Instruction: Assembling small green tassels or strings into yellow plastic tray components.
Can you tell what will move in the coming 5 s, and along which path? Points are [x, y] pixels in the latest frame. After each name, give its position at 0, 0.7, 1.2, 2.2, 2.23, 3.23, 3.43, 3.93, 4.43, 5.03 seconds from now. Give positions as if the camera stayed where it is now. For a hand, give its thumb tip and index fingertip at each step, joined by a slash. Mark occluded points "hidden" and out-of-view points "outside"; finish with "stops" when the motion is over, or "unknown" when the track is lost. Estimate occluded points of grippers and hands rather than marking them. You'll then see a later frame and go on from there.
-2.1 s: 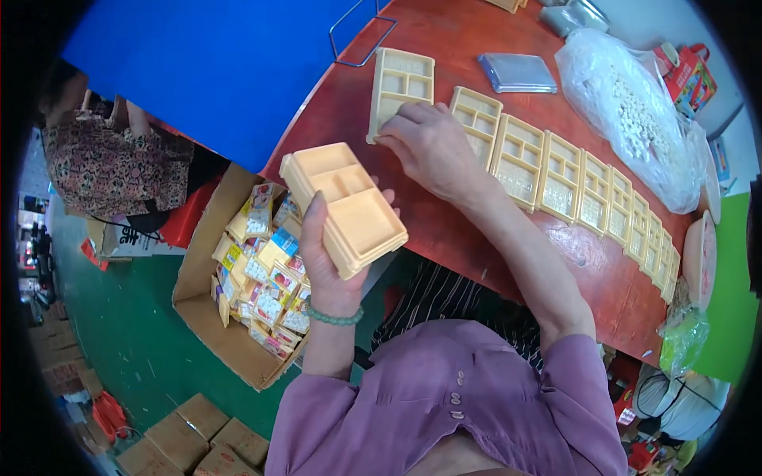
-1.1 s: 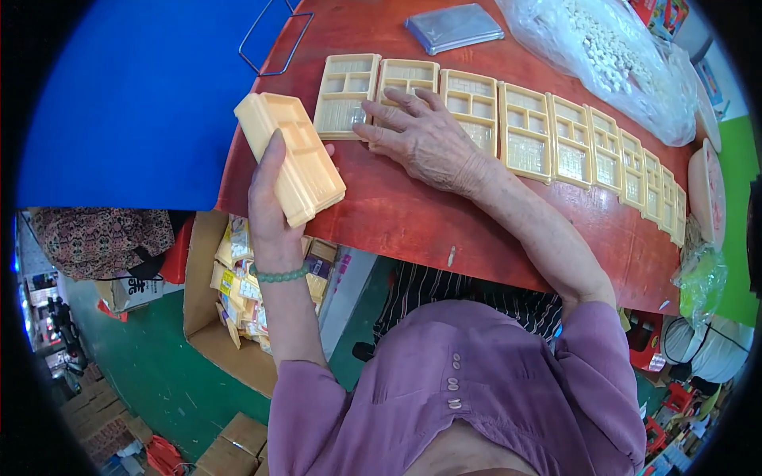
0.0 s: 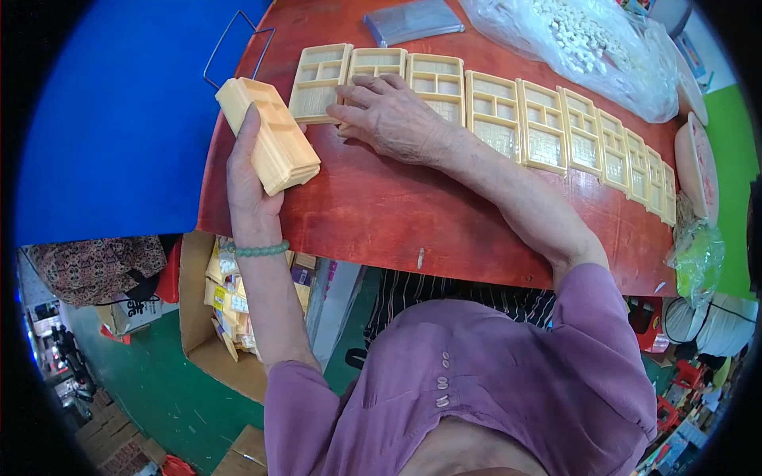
stack of yellow plastic trays: [268, 134] [306, 209] [343, 250] [284, 295] [277, 298] [303, 309] [319, 309] [332, 321] [311, 310] [339, 316]
yellow plastic compartment tray: hidden hidden hidden [311, 204] [308, 200] [305, 180] stops
yellow plastic compartment tray: hidden hidden hidden hidden hidden hidden hidden [370, 231] [377, 182] [370, 182]
left hand: [251, 110]/[266, 100] [248, 208]/[288, 161] [295, 252]/[347, 205] [258, 301]/[277, 257] [247, 303]/[267, 260] [256, 314]/[290, 268] [274, 313]/[309, 265] [299, 328]/[331, 276] [266, 318]/[300, 266] [291, 323]/[336, 268]
right hand: [347, 135]/[335, 109] [339, 228]/[337, 201] [379, 315]/[379, 302] [341, 238]/[344, 237] [334, 240]/[336, 237] [356, 358]/[343, 339] [368, 360]/[365, 348] [409, 295]/[413, 292] [391, 237]/[387, 233] [383, 314]/[376, 291]

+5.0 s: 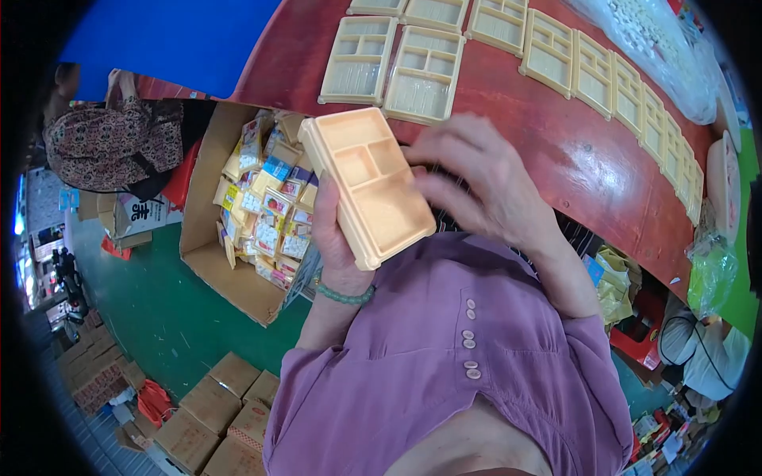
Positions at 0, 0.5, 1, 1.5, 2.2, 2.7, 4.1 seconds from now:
stack of yellow plastic trays: [368, 186] [407, 191] [391, 177] [395, 180] [446, 174] [490, 192] [516, 180]
yellow plastic compartment tray: hidden hidden [515, 115] [497, 97] [518, 94] stops
yellow plastic compartment tray: hidden hidden hidden hidden hidden [564, 169] [568, 126]
left hand: [314, 176]/[375, 139] [343, 181]/[418, 135] [343, 166]/[400, 126] [349, 168]/[408, 135] [410, 156]/[457, 125] [487, 177]/[490, 145] [500, 144]/[533, 145]
right hand: [421, 186]/[419, 156] [456, 282]/[461, 263] [509, 170]/[513, 162] [486, 149]/[489, 141] [477, 264]/[486, 245] [584, 245]/[593, 241] [526, 270]/[537, 245]

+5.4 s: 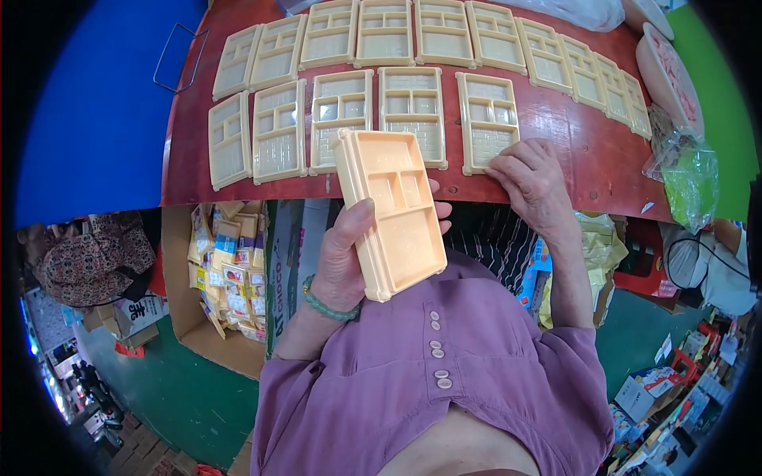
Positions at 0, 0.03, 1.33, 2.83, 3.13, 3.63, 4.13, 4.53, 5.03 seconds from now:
stack of yellow plastic trays: [391, 212] [391, 211] [459, 200] [458, 196] [460, 185] [469, 181] [474, 197] [483, 197] [490, 194]
yellow plastic compartment tray: hidden hidden hidden hidden hidden hidden [558, 149] [594, 147] [583, 142]
left hand: [365, 200]/[414, 170] [366, 199]/[415, 169] [450, 176]/[474, 167] [436, 165]/[479, 166] [436, 149]/[480, 150] [443, 143]/[486, 144] [465, 165]/[494, 163] [471, 163]/[502, 168] [480, 158]/[512, 164]
right hand: [499, 173]/[499, 167] [498, 173]/[497, 166] [512, 256]/[515, 248] [545, 170]/[547, 161] [547, 178]/[551, 166] [486, 263]/[497, 237] [568, 216]/[574, 214] [592, 189]/[595, 185] [589, 189]/[592, 181]

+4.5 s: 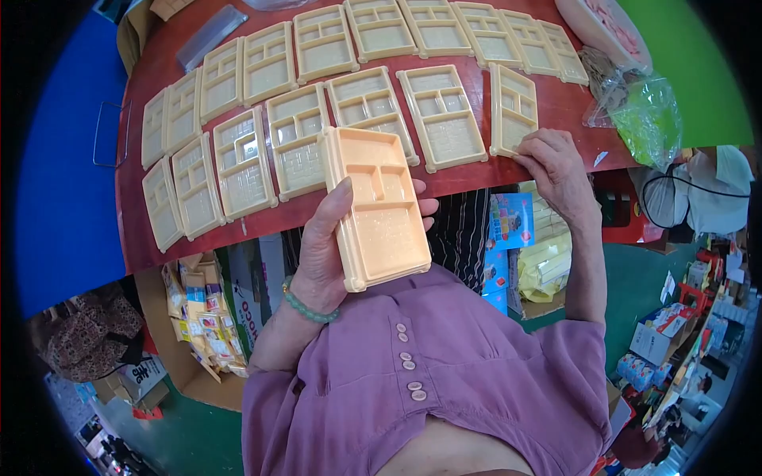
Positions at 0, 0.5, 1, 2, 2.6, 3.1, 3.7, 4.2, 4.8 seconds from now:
stack of yellow plastic trays: [376, 206] [382, 201] [393, 184] [429, 191] [442, 200] [449, 199] [460, 196] [451, 203] [466, 210]
yellow plastic compartment tray: [513, 111] [501, 107] [495, 103] stops
yellow plastic compartment tray: hidden hidden hidden hidden [557, 117] [541, 116] stops
left hand: [340, 178]/[400, 166] [349, 170]/[407, 159] [353, 144]/[415, 138] [395, 161]/[448, 153] [431, 173]/[464, 169] [435, 168]/[470, 170] [443, 159]/[481, 166] [431, 168]/[471, 166] [470, 189]/[482, 172]
right hand: [524, 157]/[527, 151] [522, 157]/[523, 148] [521, 159]/[522, 143] [460, 258]/[473, 247] [578, 162]/[581, 161] [562, 160]/[562, 154] [553, 176]/[557, 160] [478, 273]/[485, 257] [581, 219]/[585, 220]

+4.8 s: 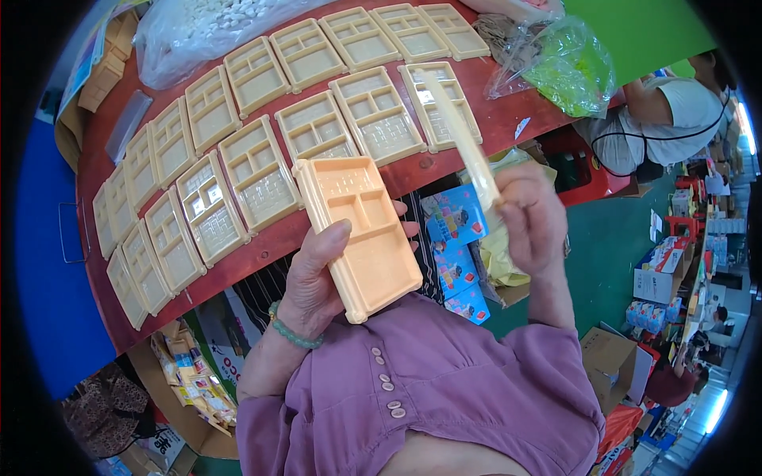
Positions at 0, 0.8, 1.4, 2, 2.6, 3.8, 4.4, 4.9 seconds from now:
stack of yellow plastic trays: [358, 236] [355, 239] [354, 235] [348, 231] [307, 237] [193, 317] [183, 322] [207, 291]
yellow plastic compartment tray: [462, 140] [498, 101] [486, 95] stops
left hand: [341, 219]/[378, 188] [333, 226]/[375, 193] [333, 221]/[375, 193] [325, 218]/[367, 189] [297, 231]/[341, 201] [168, 356]/[197, 274] [166, 348]/[193, 271] [171, 317]/[219, 239]
right hand: [494, 209]/[501, 207] [527, 146]/[524, 134] [524, 138]/[514, 124] [524, 75]/[520, 55] [540, 65]/[532, 48] [494, 45]/[494, 37] [491, 48]/[490, 31] [463, 54]/[465, 37]

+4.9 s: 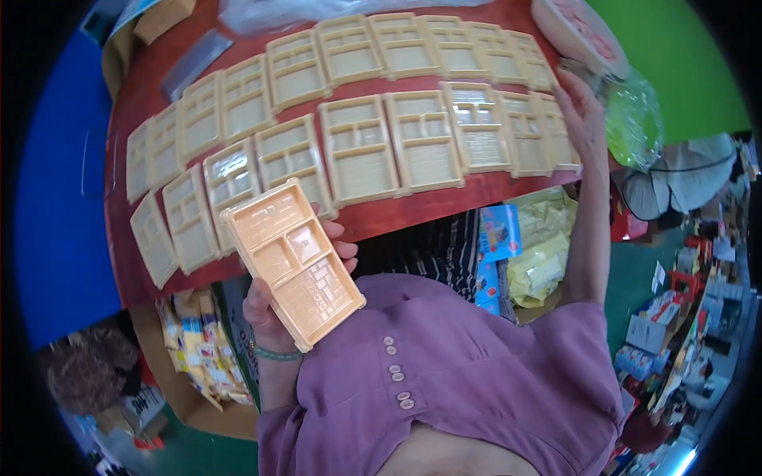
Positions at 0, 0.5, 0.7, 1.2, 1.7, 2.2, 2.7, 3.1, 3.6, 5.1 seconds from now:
stack of yellow plastic trays: [293, 263] [443, 212] [461, 215] [395, 238] [289, 279] [242, 311] [171, 334] [167, 347] [174, 343] [157, 326]
yellow plastic compartment tray: [154, 239] [154, 239] [154, 239] [154, 239] [154, 239] [154, 239] [154, 239] [154, 239] [154, 239] [152, 211]
yellow plastic compartment tray: hidden hidden hidden hidden hidden hidden [135, 280] [117, 277] [135, 256] [137, 259]
left hand: [248, 288]/[309, 209] [430, 185]/[461, 170] [455, 189]/[477, 179] [373, 232]/[424, 197] [246, 290]/[306, 225] [206, 331]/[250, 257] [152, 346]/[158, 293] [153, 356]/[149, 320] [160, 353]/[155, 319] [141, 333]/[144, 308]
right hand: [551, 92]/[553, 76] [469, 292]/[476, 268] [483, 290]/[491, 275] [593, 427]/[505, 457] [361, 342]/[353, 319] [311, 362]/[307, 341] [152, 281]/[158, 281] [135, 291]/[131, 285] [155, 285]/[153, 272] [155, 272]/[157, 245]

